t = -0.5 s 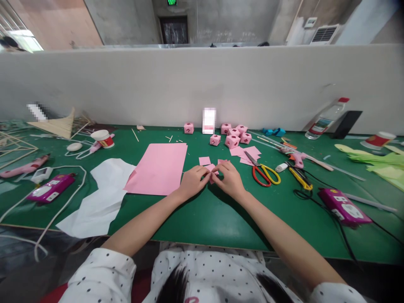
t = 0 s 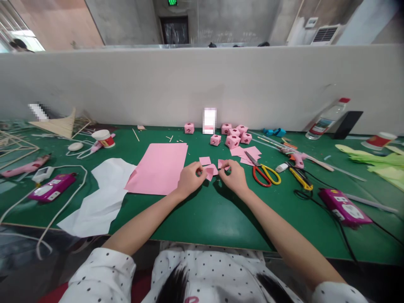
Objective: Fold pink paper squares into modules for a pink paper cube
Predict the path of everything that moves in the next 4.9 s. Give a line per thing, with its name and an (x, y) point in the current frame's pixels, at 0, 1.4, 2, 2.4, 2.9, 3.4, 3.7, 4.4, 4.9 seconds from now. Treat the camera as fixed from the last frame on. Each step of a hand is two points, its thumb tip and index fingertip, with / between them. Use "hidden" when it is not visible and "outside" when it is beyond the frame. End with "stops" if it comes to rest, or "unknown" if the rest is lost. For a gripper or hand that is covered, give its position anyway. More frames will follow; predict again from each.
right hand: (222, 170)/(221, 170) (222, 165)/(224, 170) (209, 175)/(213, 180) (215, 171)/(215, 172) (213, 173)/(215, 176) (215, 172)/(215, 172) (212, 175)/(214, 179) (212, 171)/(212, 170) (216, 170)/(217, 173)

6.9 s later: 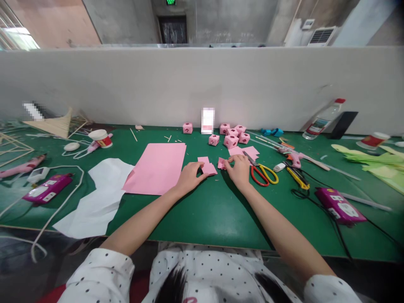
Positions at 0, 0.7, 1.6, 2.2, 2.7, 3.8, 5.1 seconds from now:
left hand: (209, 174)/(206, 165) (211, 173)/(209, 162) (206, 167)/(203, 163) (202, 167)/(201, 159) (209, 170)/(207, 166) (206, 168)/(208, 166) (204, 164)/(203, 167)
right hand: (226, 161)/(228, 164) (215, 165)/(215, 160) (211, 169)/(211, 163) (214, 169)/(212, 162) (209, 170)/(210, 164) (210, 170)/(211, 164) (212, 174)/(210, 165)

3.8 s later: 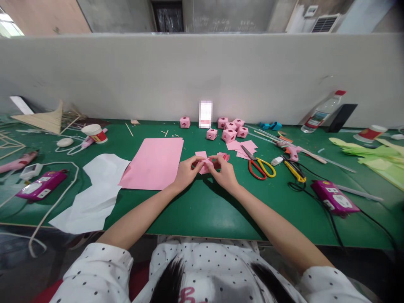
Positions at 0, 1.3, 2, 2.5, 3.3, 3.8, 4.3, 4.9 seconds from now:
left hand: (204, 162)/(205, 161) (201, 158)/(201, 162) (201, 158)/(201, 162) (198, 156)/(198, 159) (207, 163)/(207, 166) (207, 165)/(206, 163) (206, 164)/(205, 166) (204, 162)/(205, 165)

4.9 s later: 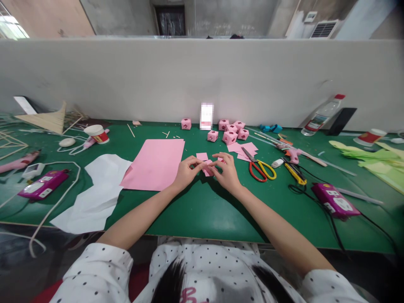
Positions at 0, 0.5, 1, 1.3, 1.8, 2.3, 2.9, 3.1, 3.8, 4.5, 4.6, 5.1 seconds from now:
left hand: (206, 164)/(206, 166) (205, 163)/(206, 162) (205, 164)/(198, 151) (203, 165)/(199, 152) (205, 168)/(204, 154) (203, 168)/(211, 165) (206, 166)/(207, 155) (206, 166)/(206, 158) (204, 162)/(206, 163) stops
right hand: (210, 166)/(209, 166) (212, 163)/(211, 158) (213, 163)/(213, 159) (210, 167)/(212, 166) (210, 168)/(208, 168) (209, 170)/(208, 170) (208, 167)/(209, 175) (208, 168)/(209, 174) (215, 159)/(212, 160) (206, 167)/(208, 170) stops

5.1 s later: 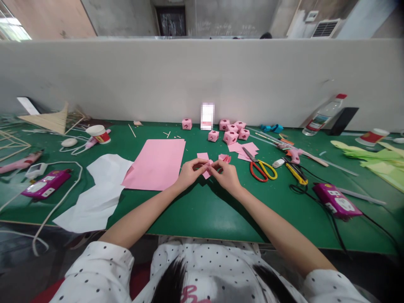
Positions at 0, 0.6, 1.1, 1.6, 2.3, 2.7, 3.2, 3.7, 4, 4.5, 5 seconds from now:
left hand: (209, 167)/(209, 163) (204, 164)/(202, 161) (206, 165)/(207, 164) (208, 169)/(210, 169) (207, 170)/(208, 173) (207, 167)/(207, 170) (207, 170)/(208, 170) (207, 169)/(205, 173) (204, 169)/(203, 172) (207, 169)/(206, 173) (205, 167)/(207, 168)
right hand: (209, 167)/(209, 169) (205, 171)/(207, 165) (207, 167)/(209, 166) (208, 170)/(209, 170) (208, 173)/(211, 175) (209, 166)/(212, 172) (209, 169)/(208, 170) (213, 168)/(212, 170) (219, 165)/(213, 165) (211, 169)/(212, 172) (208, 169)/(207, 172)

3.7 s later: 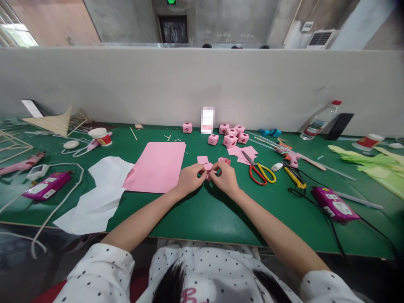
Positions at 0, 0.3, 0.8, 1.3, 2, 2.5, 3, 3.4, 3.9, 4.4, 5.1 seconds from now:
left hand: (207, 172)/(205, 176) (204, 172)/(203, 175) (207, 172)/(206, 176) (205, 170)/(207, 171) (205, 172)/(204, 174) (201, 167)/(200, 168) (203, 167)/(204, 168) (204, 166)/(205, 166) (207, 170)/(208, 171) stops

